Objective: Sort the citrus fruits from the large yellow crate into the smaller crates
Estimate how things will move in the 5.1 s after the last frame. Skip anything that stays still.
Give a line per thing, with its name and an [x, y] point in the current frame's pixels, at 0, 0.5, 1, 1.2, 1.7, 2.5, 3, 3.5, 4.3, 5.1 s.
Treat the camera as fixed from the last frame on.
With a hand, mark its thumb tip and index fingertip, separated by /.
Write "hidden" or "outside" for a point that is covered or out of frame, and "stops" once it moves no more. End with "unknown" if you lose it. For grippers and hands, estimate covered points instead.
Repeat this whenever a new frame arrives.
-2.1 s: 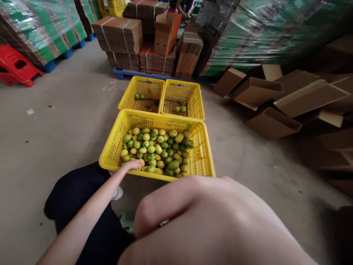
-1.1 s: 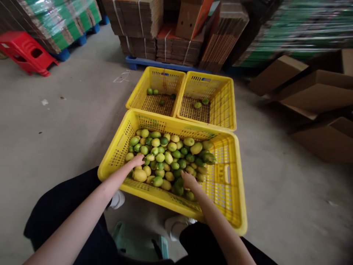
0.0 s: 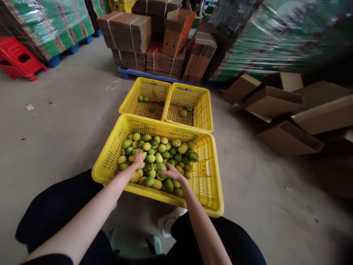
yellow-green lemon: hidden [156, 139] [149, 162] [146, 163] [144, 168] [146, 161] [143, 151] [142, 159] [138, 158] [136, 158]
large smooth green citrus: [172, 177] [178, 169] [166, 186] [159, 190] [158, 182] [163, 177] [166, 168] [167, 174] [165, 171] [166, 170]
left hand: [146, 160]/[144, 155] [154, 146]/[156, 134] [154, 173]/[156, 153] [148, 172]/[153, 158] [148, 156]/[145, 169] [151, 171]/[147, 153] [136, 148]/[146, 139] [142, 147]/[147, 149] [139, 145]/[144, 149] [136, 144]/[142, 150]

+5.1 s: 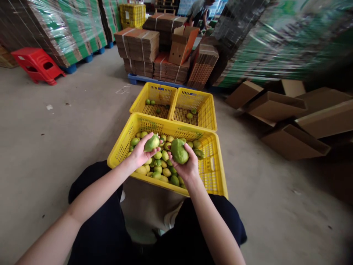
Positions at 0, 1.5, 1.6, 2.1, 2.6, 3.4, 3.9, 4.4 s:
yellow-green lemon: [152, 144] [161, 148] [160, 147] [157, 144] [155, 145] [160, 142] [161, 146] [154, 143]
large smooth green citrus: [179, 151] [176, 151] [175, 151] [175, 151] [172, 150] [177, 146] [176, 150] [172, 148]
left hand: [152, 132]/[157, 137] [161, 139]/[163, 152] [164, 144]/[163, 152] [157, 140]/[160, 146] [155, 136]/[161, 149] [165, 152]/[162, 136] [159, 150]/[168, 142] [157, 142]/[152, 136]
right hand: [182, 143]/[176, 143] [179, 140]/[171, 145] [179, 140]/[170, 145] [179, 141]/[172, 145] [174, 143]/[169, 144] [171, 149]/[183, 141] [173, 151]/[176, 143] [171, 155]/[178, 143]

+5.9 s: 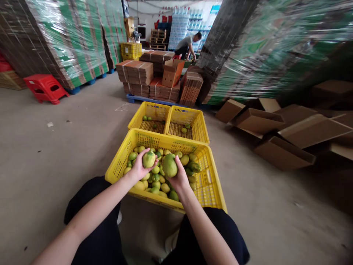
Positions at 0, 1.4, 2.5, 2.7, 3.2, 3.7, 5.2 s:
yellow-green lemon: [148, 160] [148, 159] [150, 160] [150, 158] [151, 157] [154, 157] [158, 157]
left hand: [149, 149]/[152, 151] [146, 149]/[152, 151] [148, 147]/[152, 151] [147, 151]/[152, 150] [146, 149]/[154, 154] [154, 151]/[153, 152] [161, 164]/[157, 151]
right hand: [172, 155]/[170, 156] [170, 157]/[167, 158] [171, 157]/[167, 157] [171, 159]/[169, 157] [171, 157]/[165, 157] [168, 157]/[166, 158] [166, 163]/[175, 151]

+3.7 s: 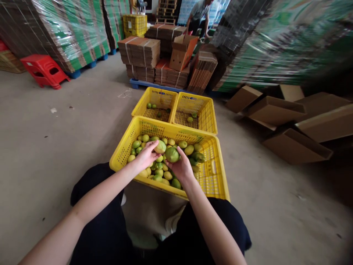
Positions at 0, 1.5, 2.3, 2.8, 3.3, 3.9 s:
large smooth green citrus: [172, 155] [179, 150] [177, 156] [177, 157] [176, 156] [173, 159]
left hand: [160, 140]/[158, 141] [167, 154]/[163, 141] [157, 142]/[160, 144] [152, 141]/[160, 143] stops
right hand: [175, 147]/[172, 148] [172, 153]/[183, 141] [178, 149]/[178, 148] [181, 145]/[177, 146] [179, 147]/[176, 147] [176, 149]/[173, 149]

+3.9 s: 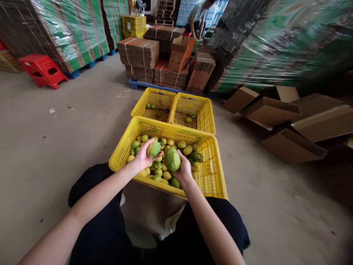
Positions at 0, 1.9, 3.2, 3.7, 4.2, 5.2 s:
yellow-green lemon: [154, 149] [154, 139] hidden hidden hidden hidden
large smooth green citrus: [172, 159] [180, 162] [184, 121] [192, 122] stops
bumpy yellowish-green citrus: hidden hidden hidden hidden [165, 159] [174, 148]
left hand: [153, 140]/[158, 142] [152, 131]/[157, 130] [153, 171]/[150, 175] [152, 182]/[151, 182] [148, 165]/[148, 162] unknown
right hand: [175, 149]/[172, 149] [184, 152]/[183, 155] [176, 130]/[176, 130] [168, 165]/[168, 161] [163, 165]/[166, 156] [174, 148]/[174, 144]

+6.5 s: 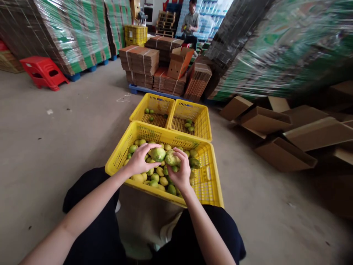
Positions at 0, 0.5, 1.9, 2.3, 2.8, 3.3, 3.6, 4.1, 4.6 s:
bumpy yellowish-green citrus: [172, 158] [172, 158] [174, 156] [174, 156] [173, 157] [169, 164] [168, 164] [169, 164] [169, 159]
left hand: [160, 162]/[161, 148] [160, 162]/[162, 152] [162, 162]/[161, 152] [163, 162]/[161, 151] [162, 157]/[157, 149] [156, 147]/[158, 154] [153, 148]/[157, 156] [153, 149]/[156, 157] [156, 150]/[159, 149]
right hand: [170, 162]/[171, 154] [169, 162]/[172, 155] [173, 160]/[172, 152] [174, 161]/[174, 152] [167, 161]/[173, 150] [167, 154]/[165, 158] [169, 155]/[163, 159] [170, 155]/[162, 163] [165, 160]/[172, 155]

